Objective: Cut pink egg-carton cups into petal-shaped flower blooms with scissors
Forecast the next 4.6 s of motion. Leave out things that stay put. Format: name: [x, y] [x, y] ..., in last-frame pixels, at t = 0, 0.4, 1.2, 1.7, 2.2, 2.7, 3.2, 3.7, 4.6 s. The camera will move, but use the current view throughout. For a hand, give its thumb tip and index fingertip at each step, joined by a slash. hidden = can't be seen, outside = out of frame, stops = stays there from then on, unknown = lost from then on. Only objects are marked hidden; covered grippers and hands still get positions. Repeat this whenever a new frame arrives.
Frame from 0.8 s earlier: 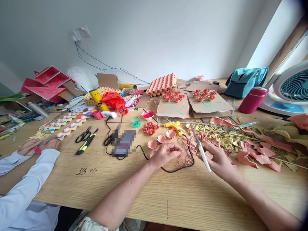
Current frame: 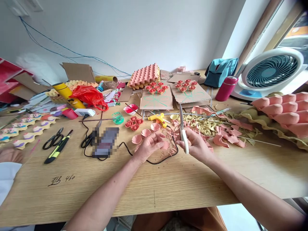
white-handled scissors: [183, 130] [177, 134] [176, 136] [176, 137] [179, 131] [179, 132] [173, 143] [173, 142] [170, 145]
pink egg-carton cup: [165, 144] [165, 149] [165, 146] [164, 146] [166, 143] [166, 139] [153, 130] [154, 130] [155, 134]
left hand: [166, 143]/[164, 138] [170, 149]/[168, 141] [171, 150]/[169, 141] [172, 153]/[170, 139] [173, 152]/[170, 134] [169, 145]/[167, 133] [156, 135]/[152, 124] [157, 136]/[153, 127] [161, 139]/[156, 130]
right hand: [175, 143]/[178, 140] [170, 147]/[173, 145] [169, 149]/[173, 146] [168, 151]/[174, 148] [171, 146]/[174, 139] [169, 147]/[175, 141] [175, 144]/[171, 155] [170, 147]/[174, 154] [167, 152]/[170, 154]

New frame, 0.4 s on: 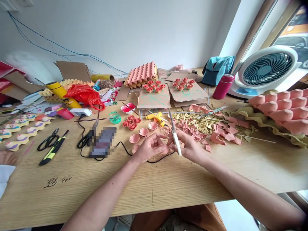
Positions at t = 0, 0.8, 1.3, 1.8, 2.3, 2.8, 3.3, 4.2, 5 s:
white-handled scissors: [174, 133] [174, 135] [173, 136] [177, 130] [176, 131] [171, 142] [171, 141] [167, 144] [168, 145]
pink egg-carton cup: [163, 148] [163, 145] [162, 145] [164, 142] [163, 138] [151, 129] [152, 129] [153, 133] [154, 135]
left hand: [168, 148]/[165, 140] [169, 149]/[167, 140] [170, 152]/[168, 138] [171, 151]/[168, 133] [167, 144]/[165, 132] [154, 134]/[149, 123] [155, 135]/[151, 126] [158, 138]/[153, 129] [161, 140]/[155, 130]
right hand: [167, 146]/[171, 144] [167, 148]/[171, 145] [165, 150]/[171, 147] [169, 145]/[172, 138] [167, 146]/[172, 140] [172, 143]/[169, 154] [168, 146]/[172, 153] [165, 151]/[168, 153] [165, 152]/[168, 153]

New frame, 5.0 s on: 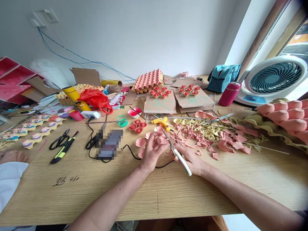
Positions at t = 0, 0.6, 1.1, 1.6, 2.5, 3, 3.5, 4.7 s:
white-handled scissors: [175, 150] [175, 150] [176, 151] [174, 150] [182, 137] [182, 139] [183, 139] [180, 144]
pink egg-carton cup: [161, 139] [160, 138] [161, 137] [160, 139] [171, 149] [167, 146] [168, 145] [166, 140]
left hand: [168, 144]/[162, 135] [167, 144]/[161, 134] [165, 143]/[160, 132] [165, 143]/[160, 131] [171, 147]/[171, 139] [168, 147]/[170, 135] [167, 146]/[169, 140] [167, 142]/[164, 143]
right hand: [172, 157]/[174, 158] [173, 157]/[176, 159] [173, 158]/[177, 159] [173, 156]/[180, 158] [173, 154]/[178, 147] [183, 144]/[181, 151] [185, 140]/[180, 151] [182, 149]/[181, 157]

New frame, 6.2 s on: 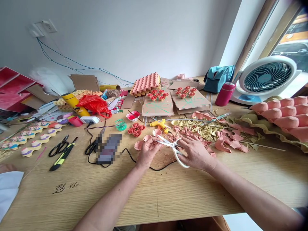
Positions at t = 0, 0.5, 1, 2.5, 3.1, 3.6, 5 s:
white-handled scissors: [173, 146] [173, 147] [172, 147] [173, 150] [174, 150] [175, 146] [182, 136]
pink egg-carton cup: [156, 142] [157, 143] [158, 145] [158, 146] [157, 145] [163, 144] [168, 146]
left hand: [164, 143]/[161, 143] [165, 145]/[163, 143] [168, 147]/[165, 146] [167, 148]/[166, 148] [167, 148]/[166, 148] [164, 146]/[163, 147] [172, 153]/[168, 137]
right hand: [175, 152]/[178, 149] [174, 153]/[178, 149] [174, 154]/[178, 150] [175, 158]/[180, 154] [175, 158]/[180, 156] [176, 151]/[184, 155] [172, 151]/[177, 145]

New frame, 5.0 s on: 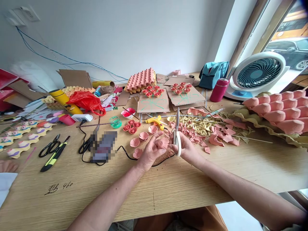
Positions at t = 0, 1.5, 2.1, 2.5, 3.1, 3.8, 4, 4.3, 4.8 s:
white-handled scissors: [177, 132] [167, 147] [168, 148] [168, 148] [169, 148] [170, 149] [169, 148] [170, 148] [175, 135]
pink egg-carton cup: [163, 142] [152, 135] [153, 137] [154, 138] [155, 139] [154, 138] [154, 137] [154, 137] [159, 141]
left hand: [167, 149]/[164, 133] [155, 138]/[150, 130] [159, 141]/[154, 134] [161, 142]/[155, 134] [161, 143]/[156, 135] [159, 142]/[154, 133] [159, 142]/[154, 132] [159, 142]/[154, 131] [166, 146]/[160, 137]
right hand: [167, 147]/[172, 141] [165, 153]/[169, 155] [165, 155]/[168, 155] [166, 155]/[170, 155] [166, 155]/[169, 155] [167, 156]/[170, 156] [167, 155]/[171, 156] [168, 154]/[174, 156] [166, 149]/[169, 145]

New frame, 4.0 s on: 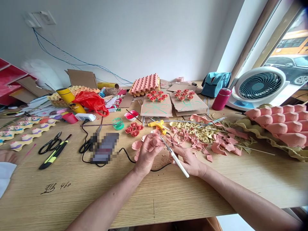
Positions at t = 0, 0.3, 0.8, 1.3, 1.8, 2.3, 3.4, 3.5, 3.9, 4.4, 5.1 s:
white-handled scissors: [172, 153] [173, 153] [178, 140] [179, 142] [181, 137] [179, 138] [185, 134] [185, 135] [187, 135] [185, 139] [181, 143]
pink egg-carton cup: [158, 141] [157, 141] [163, 145] [165, 149] [163, 145] [165, 148] [167, 150] [167, 150] [166, 149] [166, 152] [164, 152]
left hand: [163, 146]/[157, 136] [162, 146]/[158, 135] [169, 151]/[164, 141] [166, 147]/[164, 143] [167, 148]/[164, 143] [170, 153]/[169, 145] [169, 150]/[165, 153] stops
right hand: [170, 160]/[174, 162] [170, 159]/[176, 161] [169, 154]/[172, 150] [169, 154]/[174, 150] [173, 149]/[176, 146] [170, 153]/[174, 146] [174, 147]/[178, 142] [174, 148]/[178, 143] [177, 146]/[178, 141] [181, 147]/[180, 150] [179, 150]/[180, 157]

